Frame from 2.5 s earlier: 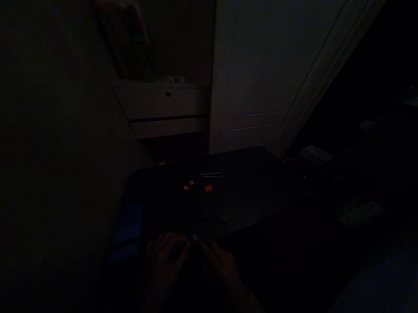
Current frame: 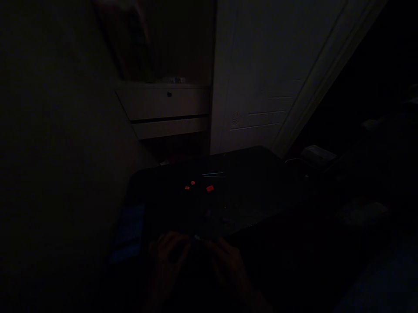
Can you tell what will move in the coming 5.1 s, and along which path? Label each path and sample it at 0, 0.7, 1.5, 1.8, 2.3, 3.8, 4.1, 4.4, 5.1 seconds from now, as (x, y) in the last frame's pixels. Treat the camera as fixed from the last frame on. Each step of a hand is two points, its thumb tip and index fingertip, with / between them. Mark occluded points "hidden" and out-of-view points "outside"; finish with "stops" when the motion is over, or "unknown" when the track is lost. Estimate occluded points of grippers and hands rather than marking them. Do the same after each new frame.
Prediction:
small light-blue pry tool: (198, 237) (192, 237) (198, 238) (199, 237) (198, 237) (198, 237) (199, 238) (201, 229) (199, 237)
right hand: (212, 252)/(199, 240) (203, 242)/(194, 240) (212, 242)/(207, 241) (212, 241)/(206, 240) (210, 240)/(207, 240) (210, 240)/(205, 240) (213, 240)/(211, 242) (213, 233)/(205, 232) (211, 242)/(202, 240)

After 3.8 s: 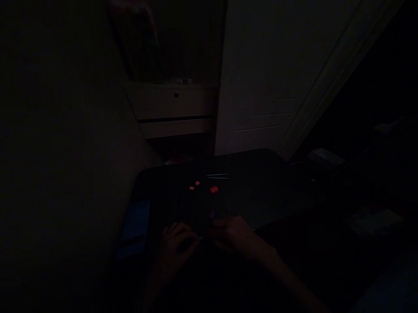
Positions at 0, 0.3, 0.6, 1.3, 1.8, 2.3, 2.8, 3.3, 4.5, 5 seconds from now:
small light-blue pry tool: (202, 237) (203, 238) (205, 230) (203, 237) (199, 238) (202, 237) (206, 236) (203, 237) (210, 232) (208, 240)
right hand: (214, 241)/(209, 240) (217, 241)/(215, 243) (217, 234)/(209, 232) (215, 242)/(206, 240) (206, 243)/(197, 239) (207, 240)/(204, 241) (219, 239)/(216, 240) (215, 240)/(209, 241) (220, 241)/(209, 240) (214, 245)/(205, 244)

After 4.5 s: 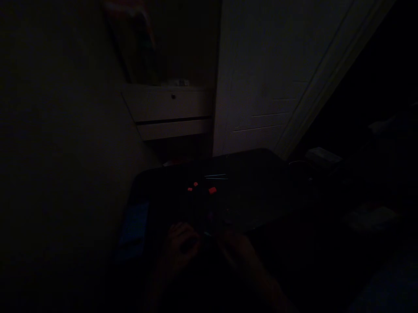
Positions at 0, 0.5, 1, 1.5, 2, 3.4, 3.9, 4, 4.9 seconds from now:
small light-blue pry tool: (208, 234) (206, 241) (207, 240) (205, 242) (207, 241) hidden hidden hidden hidden
right hand: (219, 242)/(208, 241) (213, 247)/(204, 246) (213, 244)/(205, 246) (210, 248)/(201, 254) (214, 252)/(205, 247) (214, 234)/(212, 237) (209, 235)/(210, 236) (208, 234)/(209, 236) (218, 230)/(214, 232)

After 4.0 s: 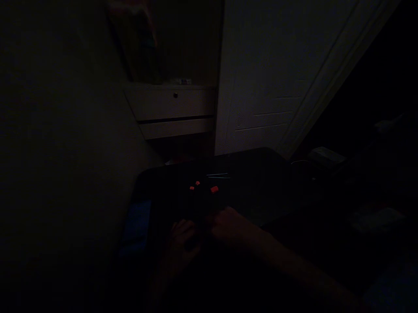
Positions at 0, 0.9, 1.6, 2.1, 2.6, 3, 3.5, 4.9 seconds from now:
small light-blue pry tool: hidden hidden (206, 233) (207, 230) (207, 235) (207, 239) (209, 253) (210, 257)
left hand: (197, 238)/(203, 237) (197, 237)/(203, 237) (198, 239)/(200, 227) (198, 237)/(195, 225) (198, 238)/(200, 236) (198, 243)/(199, 240) (201, 254)/(204, 254) (197, 254)/(202, 254)
right hand: (210, 233)/(211, 234) (220, 228)/(216, 231) (204, 236)/(201, 237) (213, 231)/(209, 240) (215, 233)/(211, 239) (215, 239)/(211, 243) (220, 258)/(215, 259) (222, 259)/(219, 268)

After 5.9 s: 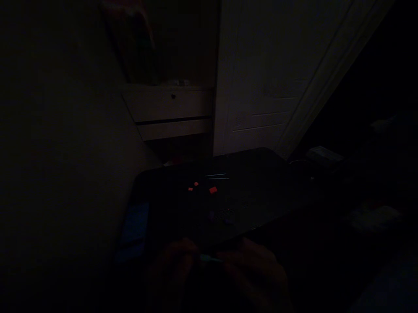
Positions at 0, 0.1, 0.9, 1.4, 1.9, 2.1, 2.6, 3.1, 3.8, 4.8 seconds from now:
small light-blue pry tool: (210, 259) (210, 263) (210, 266) (216, 263) (215, 273) (214, 272) (212, 275) (213, 279) (211, 281) (209, 283)
left hand: (190, 250)/(193, 254) (191, 248)/(196, 259) (199, 257)/(203, 268) (199, 263)/(197, 260) (204, 269)/(199, 264) (206, 271)/(203, 266) (211, 278)/(209, 272) (209, 283)/(212, 273) (205, 291)/(215, 279) unknown
right hand: (223, 265)/(218, 258) (222, 266)/(216, 261) (227, 267)/(218, 265) (228, 262)/(224, 264) (229, 266)/(224, 272) (228, 267)/(223, 272) (226, 269)/(221, 279) (228, 273)/(223, 282) (228, 276)/(223, 284) (226, 280)/(223, 284)

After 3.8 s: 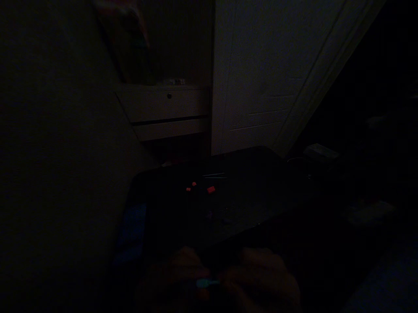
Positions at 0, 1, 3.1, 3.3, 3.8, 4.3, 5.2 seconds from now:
small light-blue pry tool: (208, 283) (206, 284) (209, 287) (209, 283) (214, 271) (213, 267) (210, 268)
right hand: (226, 276)/(221, 284) (223, 281)/(220, 285) (225, 285)/(226, 278) (230, 280)/(232, 270) (231, 272)/(232, 267) (228, 269)/(229, 266) (225, 270)/(223, 272)

